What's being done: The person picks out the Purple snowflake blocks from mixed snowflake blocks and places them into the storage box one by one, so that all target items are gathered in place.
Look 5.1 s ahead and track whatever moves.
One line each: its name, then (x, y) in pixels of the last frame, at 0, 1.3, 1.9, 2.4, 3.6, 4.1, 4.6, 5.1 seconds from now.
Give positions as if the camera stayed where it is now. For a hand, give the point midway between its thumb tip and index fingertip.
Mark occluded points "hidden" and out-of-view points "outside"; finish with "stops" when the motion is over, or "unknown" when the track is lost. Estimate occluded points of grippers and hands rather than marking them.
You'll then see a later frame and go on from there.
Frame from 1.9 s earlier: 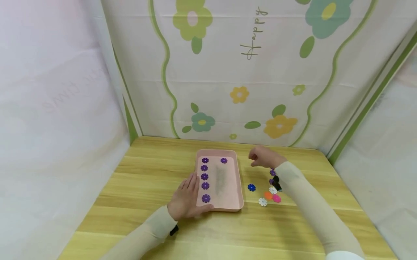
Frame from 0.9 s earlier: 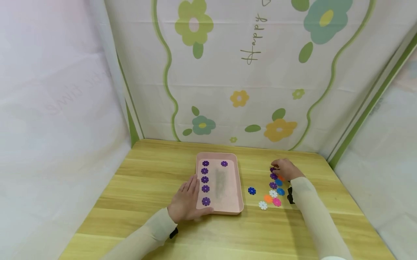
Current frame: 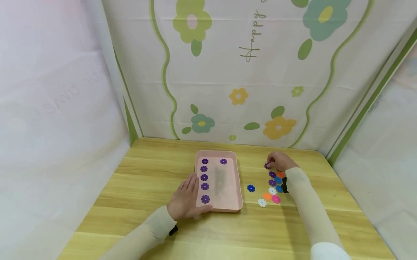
purple snowflake block: (268, 165) (226, 165) (224, 168) stops
right hand: (269, 167) (226, 163) (224, 167) (225, 165) (281, 164) (282, 169) (281, 170) (278, 168)

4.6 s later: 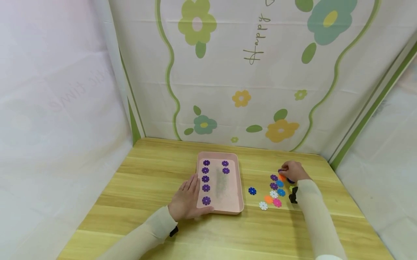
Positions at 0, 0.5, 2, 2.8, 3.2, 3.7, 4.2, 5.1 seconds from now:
purple snowflake block: (281, 171) (278, 171) (227, 177) stops
right hand: (283, 173) (280, 171) (227, 176) (227, 174) (244, 172) (269, 174) (274, 177) (275, 177)

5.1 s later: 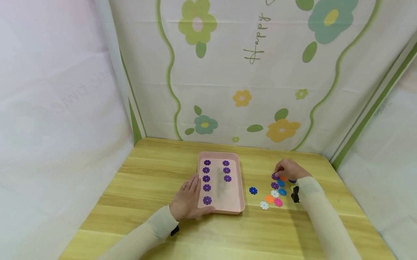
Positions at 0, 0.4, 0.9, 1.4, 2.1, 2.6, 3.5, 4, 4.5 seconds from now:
purple snowflake block: (275, 176) (271, 175) (258, 176) (236, 180) (229, 186) stops
right hand: (276, 177) (274, 175) (260, 176) (238, 178) (229, 185) (230, 182) (269, 183) (274, 188) (274, 188)

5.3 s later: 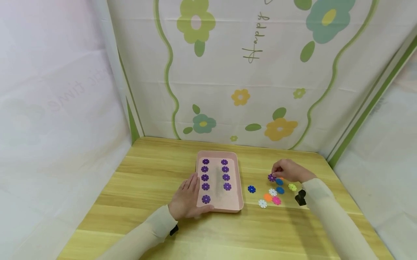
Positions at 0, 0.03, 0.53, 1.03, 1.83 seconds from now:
purple snowflake block: (272, 178) (272, 178) (259, 181) (238, 190) (230, 199)
right hand: (274, 177) (274, 177) (262, 180) (238, 189) (229, 197)

